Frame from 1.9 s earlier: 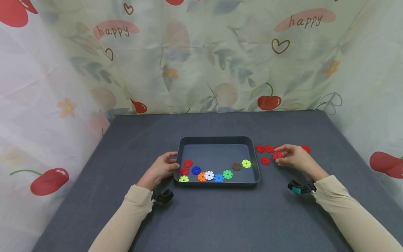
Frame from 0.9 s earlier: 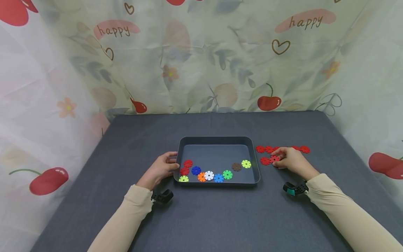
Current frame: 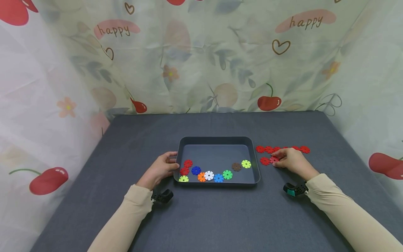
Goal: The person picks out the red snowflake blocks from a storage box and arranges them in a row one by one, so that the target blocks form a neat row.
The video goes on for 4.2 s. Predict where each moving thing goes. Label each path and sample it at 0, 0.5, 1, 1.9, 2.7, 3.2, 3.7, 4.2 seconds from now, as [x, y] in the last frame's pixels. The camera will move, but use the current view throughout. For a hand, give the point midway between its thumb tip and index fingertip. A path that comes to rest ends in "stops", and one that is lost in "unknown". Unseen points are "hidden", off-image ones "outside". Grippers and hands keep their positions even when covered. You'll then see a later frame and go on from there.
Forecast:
right hand: [269, 159] [269, 160] [268, 154] [199, 139] [187, 161] stops

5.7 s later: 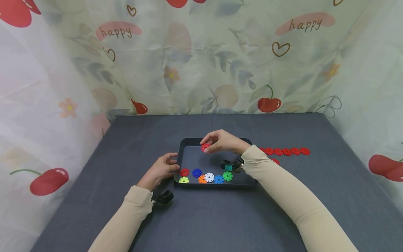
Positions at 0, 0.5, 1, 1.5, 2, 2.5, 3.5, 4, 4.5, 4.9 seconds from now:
red snowflake block: [205, 148] [230, 137] [265, 132] [285, 154] [285, 161] stops
right hand: [203, 147] [227, 137] [261, 133] [280, 153] [279, 159] [279, 161] [279, 161] [280, 157] [249, 126] [205, 130]

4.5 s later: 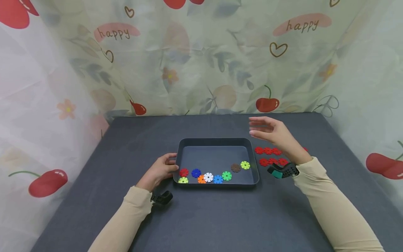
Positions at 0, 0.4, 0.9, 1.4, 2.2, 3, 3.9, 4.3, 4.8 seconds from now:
red snowflake block: [184, 173] [184, 173] [184, 173] [184, 173] [186, 172] [188, 166] [231, 133] [267, 133] [297, 149]
right hand: [248, 126] [204, 131] [187, 159] [186, 171] [188, 171] [187, 166] [227, 134] [262, 133] [291, 148]

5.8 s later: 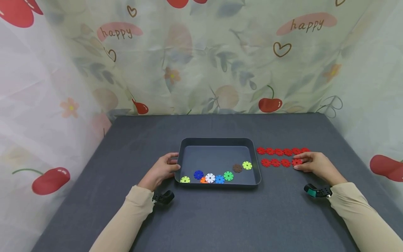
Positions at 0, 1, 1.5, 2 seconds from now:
right hand: [289, 161] [289, 162] [290, 161] [313, 128]

